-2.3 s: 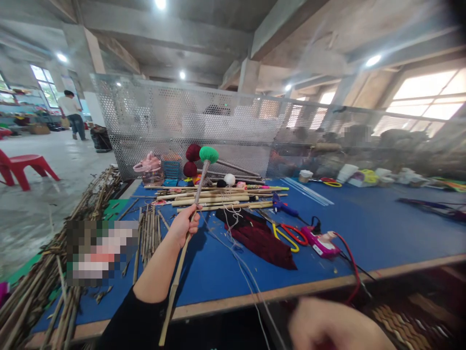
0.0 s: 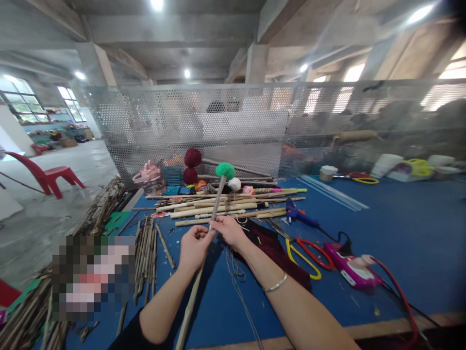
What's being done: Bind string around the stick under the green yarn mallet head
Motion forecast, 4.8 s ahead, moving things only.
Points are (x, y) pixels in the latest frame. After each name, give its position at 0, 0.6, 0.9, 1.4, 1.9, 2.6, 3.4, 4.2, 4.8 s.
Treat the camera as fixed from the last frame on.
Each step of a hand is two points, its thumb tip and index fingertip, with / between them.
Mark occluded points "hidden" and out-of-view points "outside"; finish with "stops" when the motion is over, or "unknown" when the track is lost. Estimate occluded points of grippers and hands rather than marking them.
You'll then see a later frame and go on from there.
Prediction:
left hand: (216, 232)/(208, 232) (214, 232)/(210, 229) (214, 230)/(216, 233) (213, 230)/(215, 236) (211, 229)/(209, 229) (213, 231)/(213, 234) (216, 235)/(211, 236) (212, 231)/(213, 237) (212, 230)/(215, 239)

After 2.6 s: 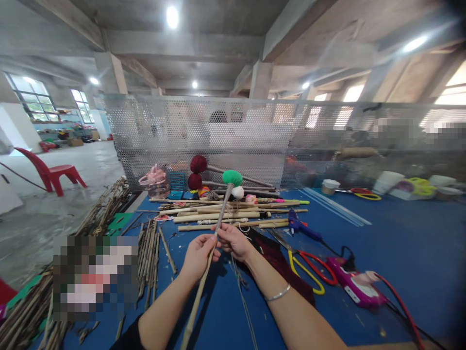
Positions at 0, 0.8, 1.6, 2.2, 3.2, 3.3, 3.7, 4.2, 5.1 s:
left hand: (218, 237)/(217, 241) (220, 241)/(215, 242) (217, 236)/(217, 243) (217, 236)/(219, 245) (219, 239)/(218, 245) (217, 237)/(218, 245) (218, 243)/(216, 248) (217, 243)/(217, 249) (219, 249)/(214, 249)
right hand: (218, 230)/(215, 231) (212, 234)/(213, 236) (218, 227)/(215, 232) (217, 230)/(215, 234) (217, 232)/(215, 234) (218, 231)/(216, 235) (213, 235)/(211, 236) (213, 233)/(213, 236) (211, 236)/(212, 238)

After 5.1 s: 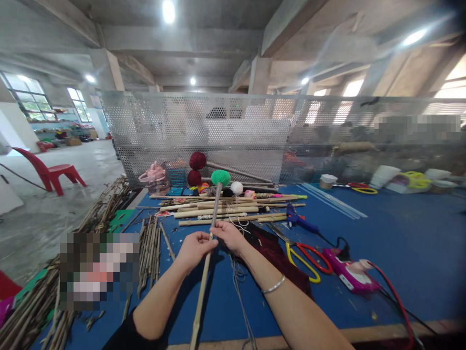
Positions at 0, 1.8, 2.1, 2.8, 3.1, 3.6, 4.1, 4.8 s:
bamboo mallet with green yarn head: (209, 248) (185, 244) (187, 246) (189, 244) (189, 243) (191, 241) stops
long grey string: (237, 277) (237, 337) (238, 340) (234, 328) (235, 288) (252, 272) stops
left hand: (219, 241)/(214, 242) (195, 224)/(196, 225) (199, 225)/(200, 225) (198, 224)/(200, 223) (198, 224)/(201, 225) (200, 225)/(202, 225) stops

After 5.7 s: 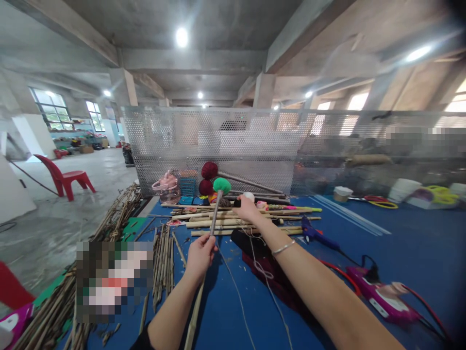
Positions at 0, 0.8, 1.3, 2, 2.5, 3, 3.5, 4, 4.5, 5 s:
bamboo mallet with green yarn head: (208, 251) (224, 252) (231, 248) (232, 251) (236, 248) (234, 252) stops
long grey string: (264, 274) (271, 303) (267, 297) (266, 299) (262, 292) (263, 298) (266, 309) (259, 295) (261, 293) (263, 298)
left hand: (217, 236)/(218, 236) (236, 239)/(230, 233) (235, 239)/(236, 244) (237, 245)/(234, 246) (237, 244)/(239, 253) (236, 246)/(237, 256) (238, 248)/(236, 255) (237, 249)/(232, 255) (239, 251)/(236, 257) (240, 256)/(232, 258)
right hand: (234, 207)/(236, 201) (235, 236)/(235, 238) (234, 237)/(228, 238) (234, 238)/(232, 239) (235, 238)/(235, 240) (236, 238)/(233, 239) (236, 240)/(233, 241) (233, 241)/(231, 243) stops

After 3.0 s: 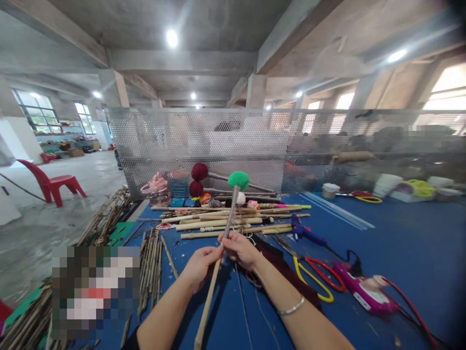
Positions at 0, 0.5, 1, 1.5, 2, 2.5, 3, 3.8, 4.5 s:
long grey string: (248, 299) (250, 310) (244, 296) (246, 294) (248, 299) (252, 310) (253, 311) (254, 311) (255, 308)
left hand: (222, 247)/(224, 257) (224, 249)/(223, 257) (223, 250)/(219, 256) (225, 252)/(222, 258) (226, 257)/(219, 260) (225, 256)/(218, 261) (223, 255)/(215, 258) (225, 257)/(224, 261) (225, 259)/(218, 257)

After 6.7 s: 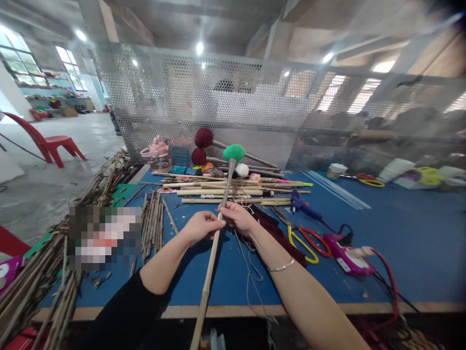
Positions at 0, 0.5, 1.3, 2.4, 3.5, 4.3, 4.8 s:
long grey string: (250, 270) (248, 270) (248, 272) (247, 265) (245, 259) (230, 239) (241, 249)
left hand: (226, 221)/(218, 224) (225, 221)/(217, 226) (225, 219)/(223, 222) (227, 217)/(224, 221) (234, 230)/(221, 232) (227, 217)/(222, 225) (227, 220)/(221, 225)
right hand: (220, 208)/(220, 211) (217, 212)/(218, 212) (224, 208)/(221, 208) (227, 207)/(226, 209) (217, 219)/(220, 224) (218, 209)/(218, 213) (221, 212)/(223, 216)

